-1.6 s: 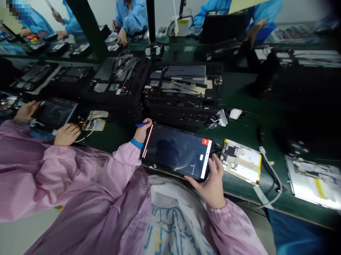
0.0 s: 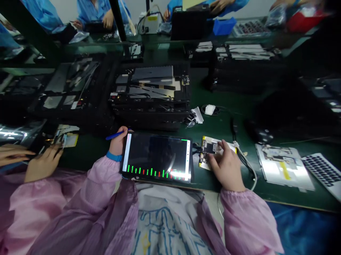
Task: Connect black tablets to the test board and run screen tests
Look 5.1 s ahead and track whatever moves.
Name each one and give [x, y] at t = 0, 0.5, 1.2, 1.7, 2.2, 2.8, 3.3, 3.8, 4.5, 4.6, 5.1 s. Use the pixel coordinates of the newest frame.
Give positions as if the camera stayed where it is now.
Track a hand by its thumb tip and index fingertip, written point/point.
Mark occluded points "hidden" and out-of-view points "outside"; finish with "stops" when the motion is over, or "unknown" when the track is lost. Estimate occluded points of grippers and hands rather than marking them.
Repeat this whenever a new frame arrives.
black tablet: [157, 157] [157, 159] [155, 159] [156, 159] [155, 159] [155, 159] [155, 159] [155, 172] [159, 159] stops
blue pen: [115, 135] [116, 136] [116, 137] [116, 137] [115, 137] [115, 137] [116, 140] [60, 203] [117, 179] [130, 176] [153, 164]
left hand: [128, 131]/[125, 132] [128, 132]/[125, 133] [126, 133]/[123, 134] [126, 133]/[123, 135] [126, 133]/[123, 134] [126, 133]/[123, 135] [128, 138]/[121, 137] [95, 180]/[71, 189] [124, 180]/[136, 166] [139, 172]/[148, 166] [171, 163]/[168, 160]
right hand: [209, 154]/[222, 140] [210, 152]/[211, 137] [202, 158]/[204, 158] [202, 155]/[201, 153] [204, 154]/[203, 153] [204, 154]/[202, 156] [204, 153]/[203, 156] [206, 171]/[205, 173] [173, 160]/[171, 149] [170, 162]/[168, 150] [197, 125]/[193, 128]

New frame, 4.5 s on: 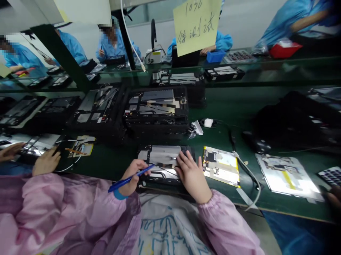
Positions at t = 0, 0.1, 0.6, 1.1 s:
blue pen: [131, 178] [141, 176] [160, 168] [168, 175]
left hand: [137, 178]/[146, 169] [149, 171]/[156, 169] [176, 167]/[173, 165] [181, 177]/[179, 178]
right hand: [178, 166]/[176, 157] [176, 168]/[173, 157] [198, 135]/[195, 138] [195, 139]/[194, 140]

